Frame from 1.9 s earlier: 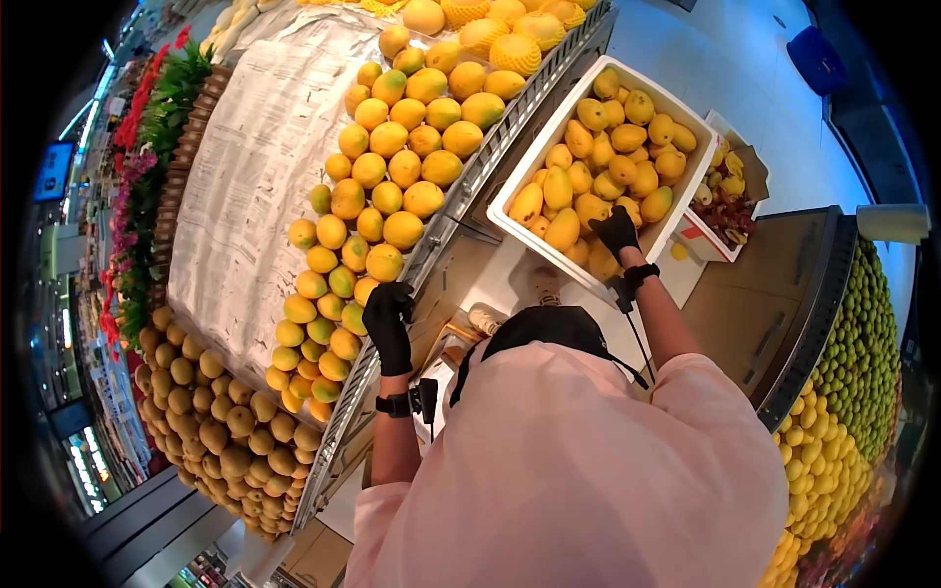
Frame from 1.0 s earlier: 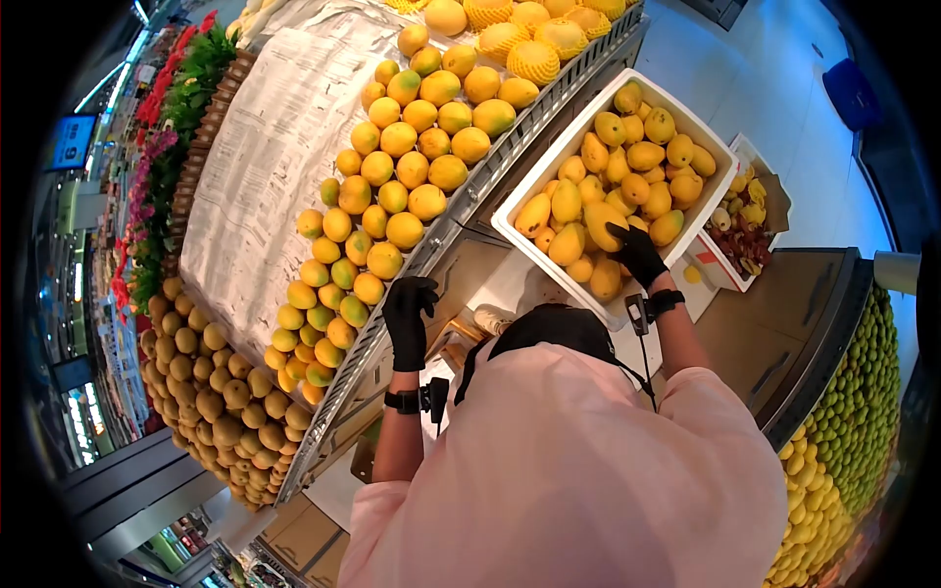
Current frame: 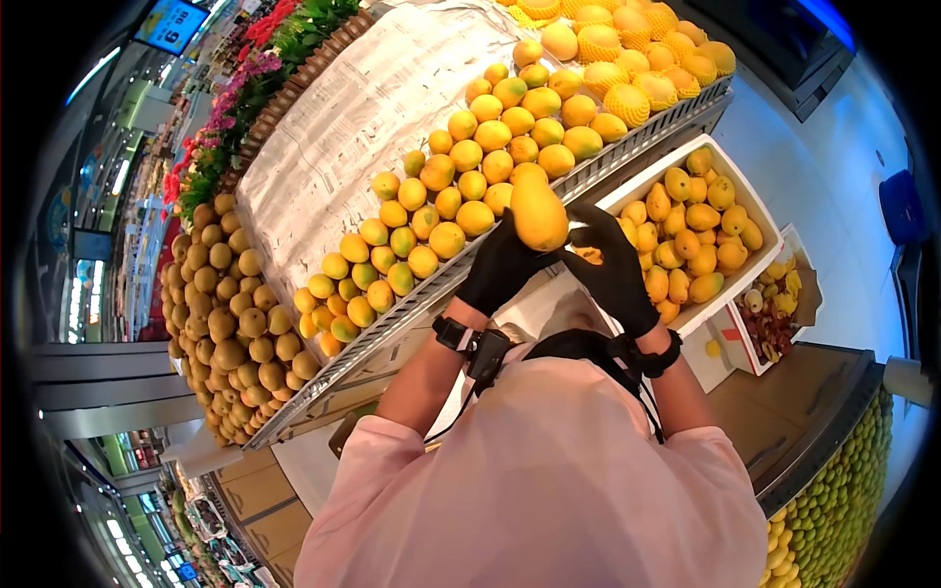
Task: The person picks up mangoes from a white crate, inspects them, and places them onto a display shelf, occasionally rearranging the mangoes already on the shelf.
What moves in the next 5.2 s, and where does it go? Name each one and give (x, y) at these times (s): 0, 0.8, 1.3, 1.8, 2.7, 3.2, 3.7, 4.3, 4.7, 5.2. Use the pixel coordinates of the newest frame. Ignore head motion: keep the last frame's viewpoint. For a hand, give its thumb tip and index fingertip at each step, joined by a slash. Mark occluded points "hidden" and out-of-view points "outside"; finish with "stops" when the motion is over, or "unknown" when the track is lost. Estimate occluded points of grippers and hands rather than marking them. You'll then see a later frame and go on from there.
yellow mango: (538, 215) (528, 264) (532, 277) (507, 259) (349, 221) (355, 200) (358, 199) (362, 202) stops
left hand: (563, 253)/(541, 205) (545, 304)/(535, 255) (505, 273)/(522, 263) (523, 281)/(493, 241) (365, 234)/(343, 203) (357, 215)/(350, 186) (362, 215)/(362, 188) (362, 207)/(365, 184) (368, 175)/(374, 168) (387, 185)/(392, 171)
right hand: (564, 254)/(580, 213) (552, 283)/(546, 241) (544, 285)/(533, 249) (500, 270)/(503, 242) (489, 245)/(486, 232) (501, 237)/(498, 229) (507, 236)/(505, 230) (512, 239)/(508, 232) (520, 242)/(514, 237) (534, 249)/(531, 245)

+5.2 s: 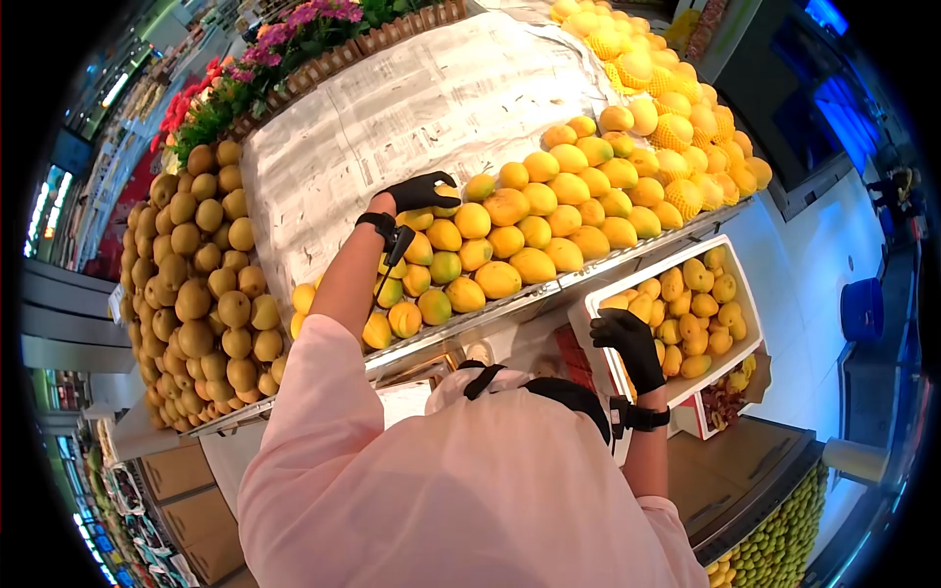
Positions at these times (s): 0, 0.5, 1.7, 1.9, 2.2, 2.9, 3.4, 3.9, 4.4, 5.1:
yellow mango: (729, 313) (729, 313) (729, 313) (729, 313) (729, 313) (729, 313) (729, 313) (731, 308) (735, 317) (660, 313)
left hand: (456, 204)/(456, 187) (454, 213)/(459, 189) (521, 260)/(524, 263) (554, 283)/(557, 282) (578, 296)/(580, 299) (549, 316)/(552, 332) (541, 321)/(545, 334) (544, 330)/(548, 345) (557, 320)/(563, 333) (653, 339)/(649, 310)
right hand: (609, 321)/(601, 315) (610, 327)/(602, 321) (656, 367)/(649, 371) (659, 374)/(652, 376) (655, 379)/(651, 382) (701, 347)/(696, 352) (729, 321)/(728, 329) (725, 301)/(727, 314) (736, 324)/(731, 319) (661, 328)/(658, 309)

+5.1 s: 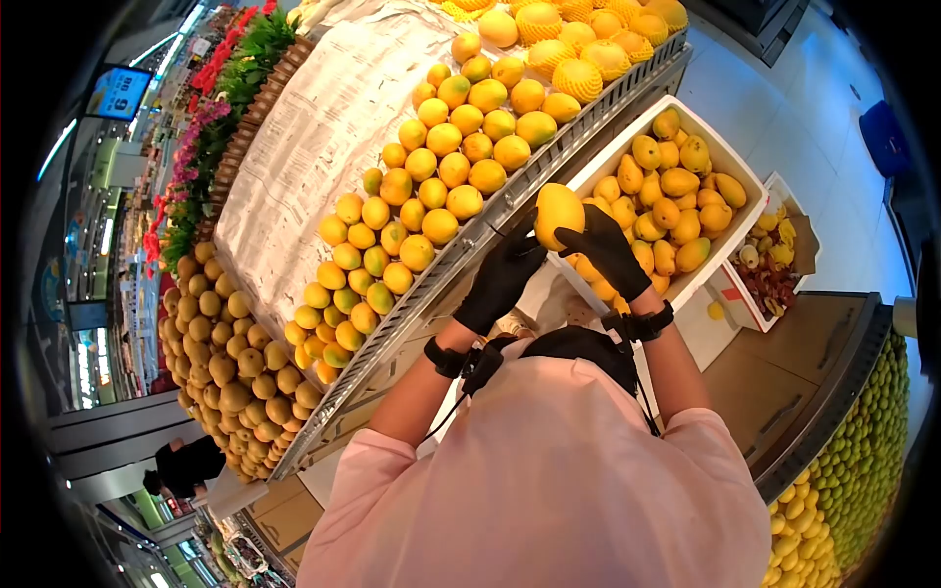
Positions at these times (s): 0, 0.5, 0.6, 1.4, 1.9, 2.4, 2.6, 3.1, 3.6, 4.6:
yellow mango: (559, 216) (511, 210) (494, 218) (480, 283) (430, 290) (369, 286) (360, 272) (299, 250) (306, 254) (317, 250)
left hand: (546, 250)/(539, 219) (540, 247)/(520, 216) (528, 253)/(507, 216) (495, 311)/(481, 269) (387, 278)/(424, 287) (328, 301)/(352, 300) (311, 317)/(331, 311) (294, 339)/(308, 333) (294, 350)/(306, 342) (292, 339)/(303, 336)
right hand: (558, 233)/(562, 211) (549, 248)/(546, 213) (556, 242)/(548, 217) (493, 285)/(480, 244) (437, 302)/(426, 265) (358, 294)/(366, 265) (348, 282)/(355, 253) (294, 264)/(295, 237) (305, 268)/(302, 246) (313, 239)/(317, 233)

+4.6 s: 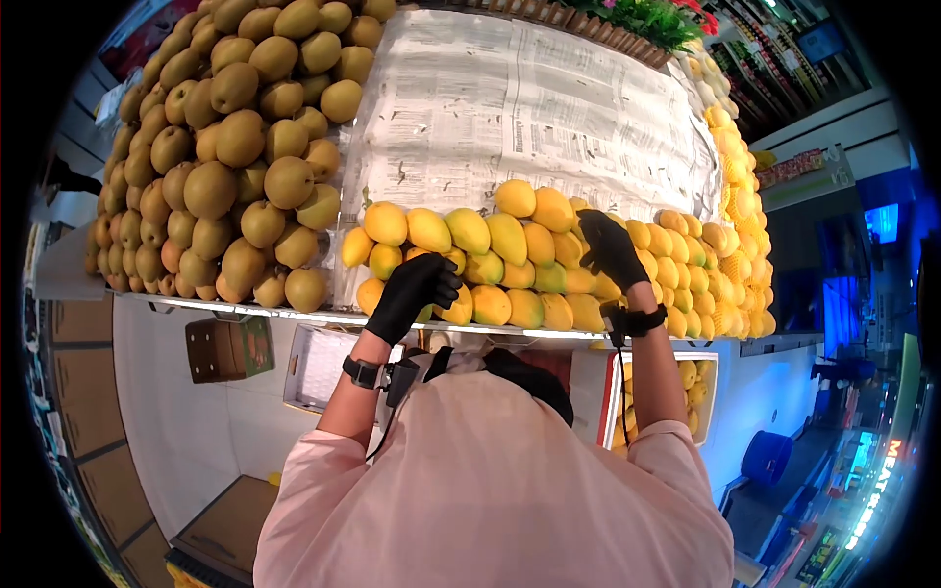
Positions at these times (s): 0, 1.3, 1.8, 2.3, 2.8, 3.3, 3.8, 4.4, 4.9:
orange-yellow mango: (661, 423) (661, 423) (661, 423) (661, 423) (661, 423) (672, 410) (670, 401) (684, 384) (684, 374)
left hand: (434, 258)/(450, 270) (539, 270)/(525, 291) (601, 302)/(594, 318) (625, 321)/(621, 336) (630, 342)/(627, 357) (630, 354)/(628, 369) (634, 353)/(631, 369) (663, 372)/(658, 379) (693, 385)/(689, 374)
right hand: (584, 227)/(578, 218) (632, 410)/(626, 419) (619, 437)/(623, 433) (637, 433)/(634, 432) (659, 423)/(672, 426) (661, 410)/(673, 410) (685, 411)/(677, 402) (702, 404)/(697, 386) (691, 391)/(714, 380)

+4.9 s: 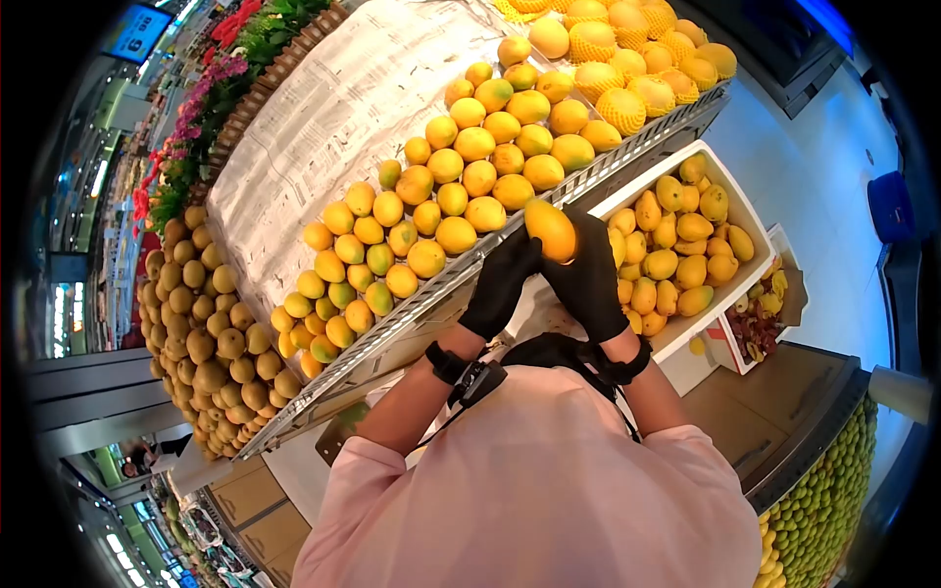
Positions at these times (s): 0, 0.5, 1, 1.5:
orange-yellow mango: (550, 231) (494, 240) (515, 277) (488, 284)
left hand: (534, 245)/(542, 230) (528, 276)/(510, 239) (477, 267)/(504, 263) (458, 277)/(460, 263)
right hand: (544, 253)/(568, 211) (558, 262)/(558, 235) (526, 277)/(513, 243) (480, 277)/(474, 264)

